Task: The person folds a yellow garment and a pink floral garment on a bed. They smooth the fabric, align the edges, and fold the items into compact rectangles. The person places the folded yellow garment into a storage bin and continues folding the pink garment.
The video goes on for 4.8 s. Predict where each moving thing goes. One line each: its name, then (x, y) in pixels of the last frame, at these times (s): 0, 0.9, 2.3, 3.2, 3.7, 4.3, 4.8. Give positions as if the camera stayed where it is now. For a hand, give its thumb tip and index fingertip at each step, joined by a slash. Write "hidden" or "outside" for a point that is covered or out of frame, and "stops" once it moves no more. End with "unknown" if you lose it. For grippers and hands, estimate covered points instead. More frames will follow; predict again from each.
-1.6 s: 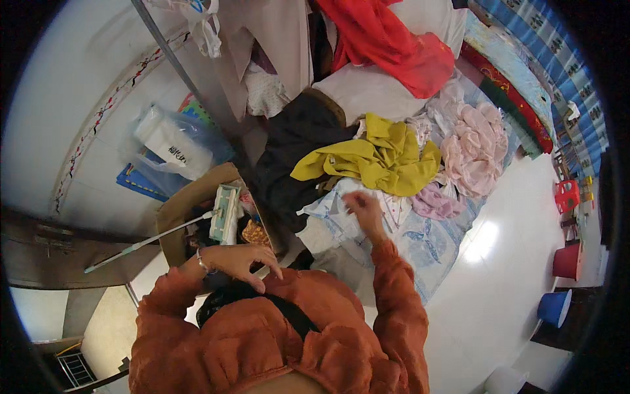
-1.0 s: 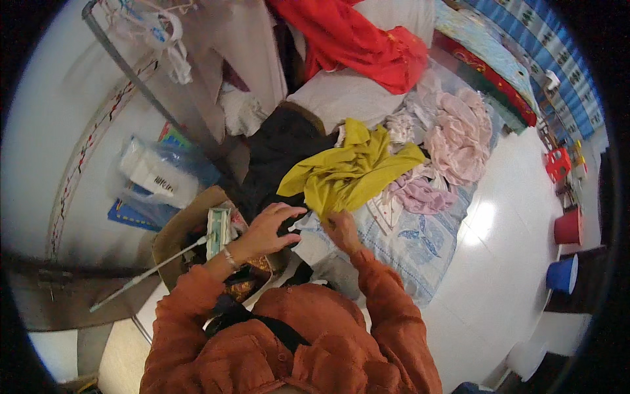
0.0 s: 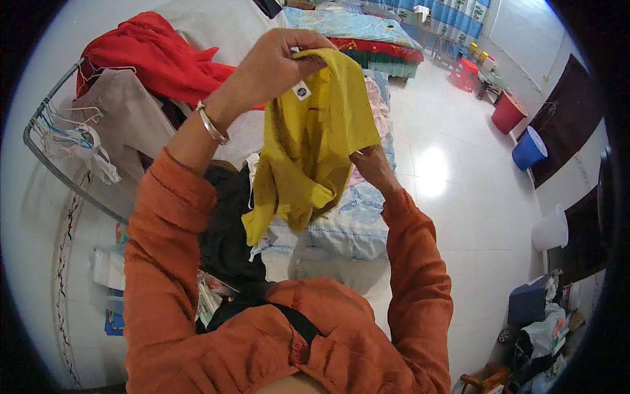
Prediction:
yellow dotted shirt: (310, 138) (283, 132) outside (520, 386) (550, 359) (565, 322) (574, 327)
left hand: (325, 64)/(337, 54) (269, 44)/(278, 33) outside (522, 379)/(513, 382) (547, 364)/(546, 365) (560, 324)/(562, 322) (564, 335)/(565, 332)
right hand: (344, 149)/(346, 133) (359, 169)/(349, 157) outside/(446, 383) (513, 389)/(513, 384) outside/(528, 389) (539, 375)/(540, 373) (552, 354)/(551, 353)

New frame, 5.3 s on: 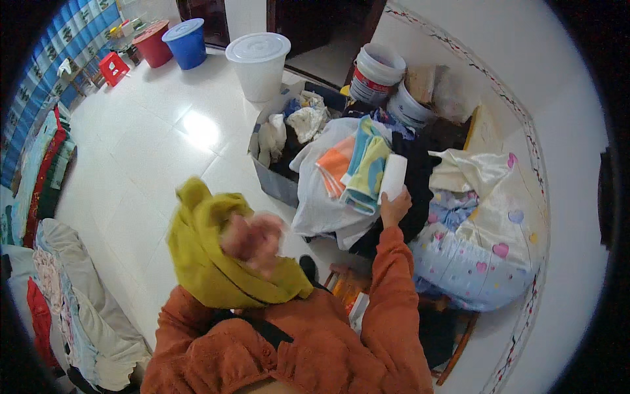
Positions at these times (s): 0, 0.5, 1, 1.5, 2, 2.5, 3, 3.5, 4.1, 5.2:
yellow dotted shirt: (215, 254) (256, 249) (223, 284) (208, 313) (221, 318) (220, 307) (226, 305) (230, 299) (211, 311) (230, 341)
white tissue paper roll: (393, 178) (356, 179) (259, 229) (230, 265) (259, 283) (267, 260) (391, 185) stops
white tissue sheet: hidden hidden hidden (292, 225) (328, 244) (360, 238) (383, 233) (326, 238) (280, 236) hidden
left hand: (227, 213)/(272, 222) (314, 208)/(320, 191) (254, 237)/(279, 213) (246, 271)/(263, 237) (264, 310)/(278, 268) (266, 271)/(279, 242) (285, 272)/(287, 238) (296, 260)/(285, 221) (260, 250)/(232, 214) outside
right hand: (386, 195)/(405, 186) (351, 203)/(366, 172) (300, 209)/(296, 195) (317, 195)/(293, 196) (341, 214)/(343, 218) (308, 281)/(287, 244) (376, 194)/(389, 187) (352, 192)/(323, 190) (298, 209)/(297, 187) (470, 368)/(437, 391)

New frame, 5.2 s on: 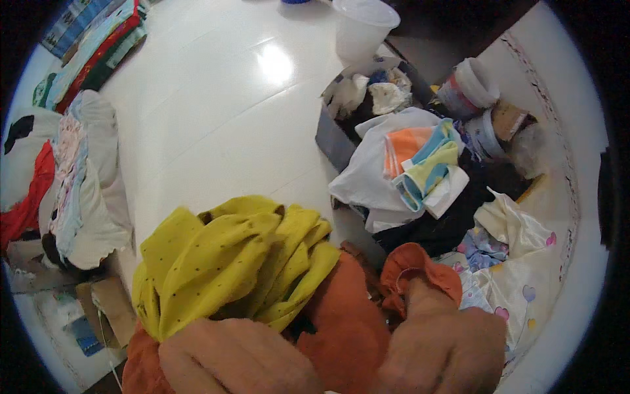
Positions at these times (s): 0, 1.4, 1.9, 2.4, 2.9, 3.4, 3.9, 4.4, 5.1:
yellow dotted shirt: (236, 264) (246, 216) (242, 209) (234, 182) (183, 192) (226, 197) (254, 199) (255, 182) (207, 175)
white tissue sheet: hidden hidden hidden (441, 331) (300, 275) hidden hidden hidden hidden
left hand: (139, 366)/(131, 377) (201, 390)/(225, 386) (200, 378)/(222, 363) (222, 379)/(275, 273) (275, 292)/(279, 254) (237, 362)/(264, 345) (232, 390)/(249, 364) (257, 393)/(256, 374) (205, 310)/(211, 295)
right hand: outside (475, 384)/outside (468, 369)/outside (415, 334)/(368, 325) (368, 308)/(356, 273) (409, 366)/(339, 379) (413, 376)/(360, 370) (469, 345)/(455, 391) (484, 244)/(423, 280)

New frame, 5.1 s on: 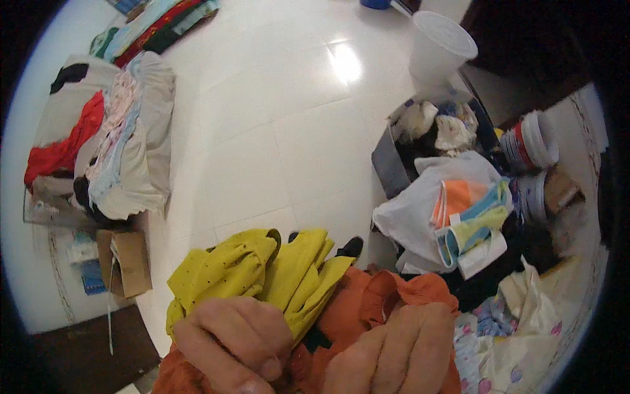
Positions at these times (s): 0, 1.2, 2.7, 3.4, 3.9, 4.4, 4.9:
yellow dotted shirt: (258, 276) (80, 286) (66, 271) (71, 276) (73, 263) (84, 262) (69, 238)
left hand: outside/(252, 386) (83, 307)/(84, 301) (57, 270)/(55, 262) (57, 257)/(61, 255) (61, 282)/(63, 282) (69, 288)/(70, 290) (59, 252)/(57, 248)
right hand: outside (78, 301)/(77, 307) (58, 226)/(54, 239) (56, 222)/(57, 235) (52, 219)/(48, 243) (52, 211)/(46, 229) (58, 195)/(53, 207)

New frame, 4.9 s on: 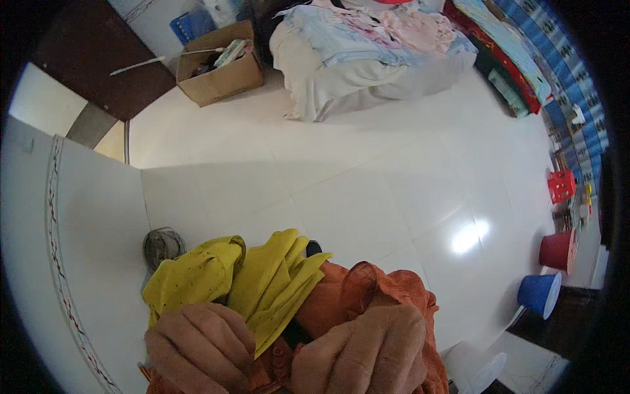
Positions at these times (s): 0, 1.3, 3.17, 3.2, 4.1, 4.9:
yellow dotted shirt: (238, 281) (238, 337) outside (190, 391) (117, 123) (204, 25)
left hand: outside/(212, 389) (187, 332)/(199, 319) outside (140, 387)/(166, 389) (88, 117)/(105, 76) (250, 2)/outside
right hand: outside (296, 342)/(283, 335) (272, 327)/(271, 325) (273, 326)/(272, 325) (285, 218)/(291, 219) (216, 58)/(216, 52)

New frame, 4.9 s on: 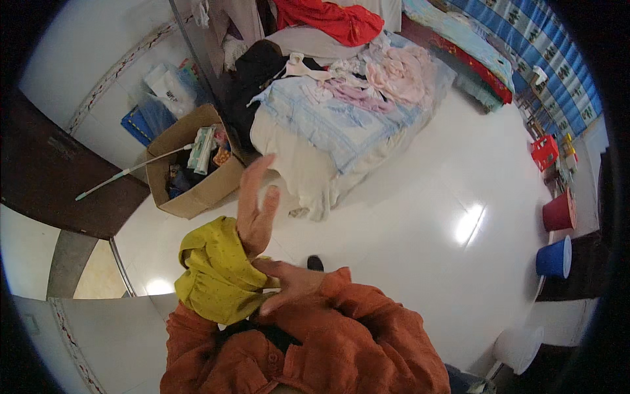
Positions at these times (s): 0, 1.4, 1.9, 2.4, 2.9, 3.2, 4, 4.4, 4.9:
yellow dotted shirt: (220, 271) (337, 99) (344, 99) (331, 98) (324, 84) (325, 88) (350, 66) (362, 39) (319, 100)
left hand: (274, 195)/(268, 163) (283, 93)/(297, 95) (327, 114)/(317, 113) (290, 95)/(293, 96) (289, 81)/(290, 82) (294, 80)/(295, 80) (308, 42)/(313, 40) (329, 19)/(339, 11) (261, 130)/(267, 123)
right hand: (262, 299)/(246, 275) (353, 115)/(351, 108) (330, 128)/(322, 118) (318, 123)/(321, 111) (346, 81)/(360, 70) (324, 89)/(322, 76) (383, 58)/(383, 55) (413, 65)/(409, 59) (368, 122)/(365, 120)

